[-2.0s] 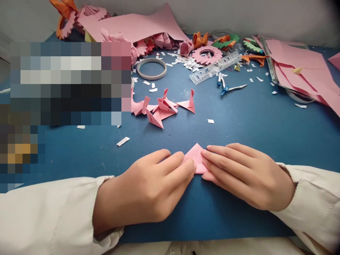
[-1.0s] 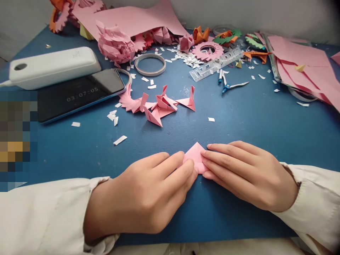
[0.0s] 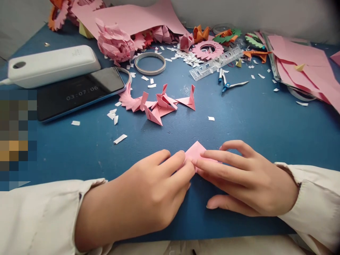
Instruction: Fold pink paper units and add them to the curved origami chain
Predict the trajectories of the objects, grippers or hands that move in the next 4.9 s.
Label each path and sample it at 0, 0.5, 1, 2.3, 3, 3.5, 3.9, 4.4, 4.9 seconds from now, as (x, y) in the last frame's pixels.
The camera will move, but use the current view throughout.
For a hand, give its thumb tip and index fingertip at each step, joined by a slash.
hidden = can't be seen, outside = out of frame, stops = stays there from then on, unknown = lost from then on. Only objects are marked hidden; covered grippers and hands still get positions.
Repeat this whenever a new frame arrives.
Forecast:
pink folded paper triangle: (196, 154) (197, 159) (197, 158) (199, 159) (199, 160) (201, 161) (197, 158) (199, 155) (199, 155)
left hand: (187, 185)/(185, 182) (184, 184)/(174, 191) (183, 170)/(182, 174) (189, 174)/(193, 168) unknown
right hand: (210, 200)/(200, 174) (213, 194)/(223, 186) (211, 169)/(211, 172) (211, 164)/(208, 163) (210, 186)/(193, 167) (209, 190)/(201, 177) (208, 174)/(210, 174) (211, 163)/(218, 165) (210, 159)/(222, 164)

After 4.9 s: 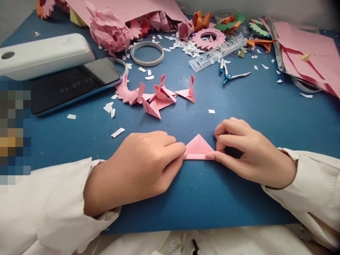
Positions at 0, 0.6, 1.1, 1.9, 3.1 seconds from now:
left hand: (179, 151)/(170, 163) (181, 176)/(189, 164) (182, 170)/(167, 174) (192, 178)/(199, 164) (191, 172)/(202, 163)
right hand: (210, 152)/(222, 157) (219, 165)/(197, 158) (227, 165)/(228, 174) (214, 150)/(211, 152) unknown

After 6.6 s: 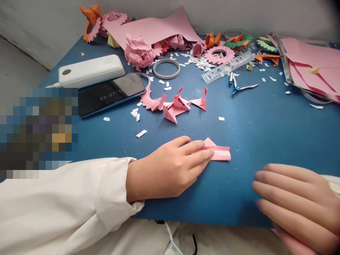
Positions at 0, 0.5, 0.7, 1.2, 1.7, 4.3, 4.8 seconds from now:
left hand: (202, 172)/(209, 162) (198, 170)/(202, 158) (196, 173)/(196, 162) (197, 162)/(192, 163) (197, 150)/(193, 154) (205, 163)/(196, 160) (201, 160)/(197, 159)
right hand: (245, 215)/(237, 190) (224, 165)/(221, 157) (227, 165)/(226, 162) (228, 159)/(224, 158) (228, 154)/(228, 155) outside unknown

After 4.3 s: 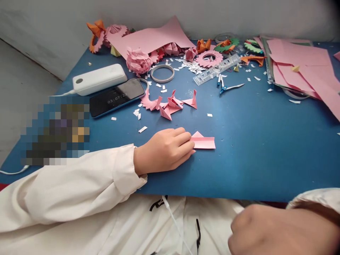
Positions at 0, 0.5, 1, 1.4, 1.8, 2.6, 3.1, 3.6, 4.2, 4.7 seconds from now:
pink folded paper triangle: (199, 142) (199, 142) (198, 141) (196, 141) (199, 139) (200, 154) (199, 159) (196, 168) (204, 142) (199, 142)
left hand: (193, 150)/(187, 150) (191, 148)/(188, 149) (192, 146)/(189, 148) (188, 146)/(187, 145) (187, 148)/(189, 146) (202, 144)/(195, 158) (202, 150)/(192, 162) (206, 154)/(194, 168) (192, 140)/(191, 150) (186, 144)/(178, 155)

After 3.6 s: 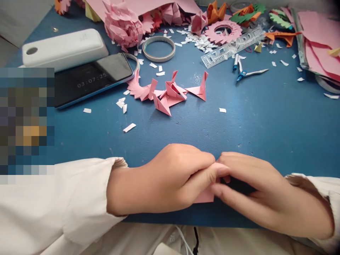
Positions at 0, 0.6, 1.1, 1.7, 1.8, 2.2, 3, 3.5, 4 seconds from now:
pink folded paper triangle: (207, 193) (219, 151) (210, 149) (210, 146) (210, 146) (206, 150) (207, 148) stops
left hand: (225, 173)/(205, 192) (202, 149)/(200, 164) (191, 152)/(179, 165) (207, 181)/(220, 157) (206, 181)/(221, 156) (200, 165)/(208, 133) (188, 169)/(194, 159) (198, 179)/(203, 159) (207, 185)/(221, 154)
right hand: (214, 184)/(221, 197) (226, 158)/(241, 169) (224, 153)/(229, 154) (225, 150)/(231, 154) (226, 149)/(229, 153) (231, 155)/(225, 152) (228, 155)/(227, 151) (230, 158)/(223, 150) (230, 160)/(224, 153)

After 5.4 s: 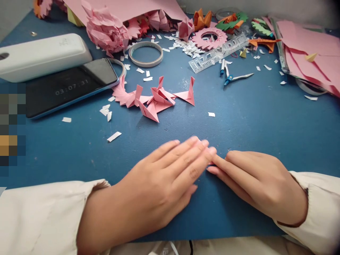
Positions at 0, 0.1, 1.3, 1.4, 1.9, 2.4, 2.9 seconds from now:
left hand: (194, 181)/(208, 150) (190, 172)/(194, 145) (184, 156)/(182, 159) (184, 155)/(180, 161) (181, 152)/(175, 160) (184, 168)/(186, 165) (172, 177)/(176, 164)
right hand: (215, 169)/(213, 161) (216, 167)/(212, 159) (215, 160)/(214, 157) (214, 158)/(214, 156) (217, 152)/(219, 158) (223, 162)/(202, 159) (220, 171)/(219, 164)

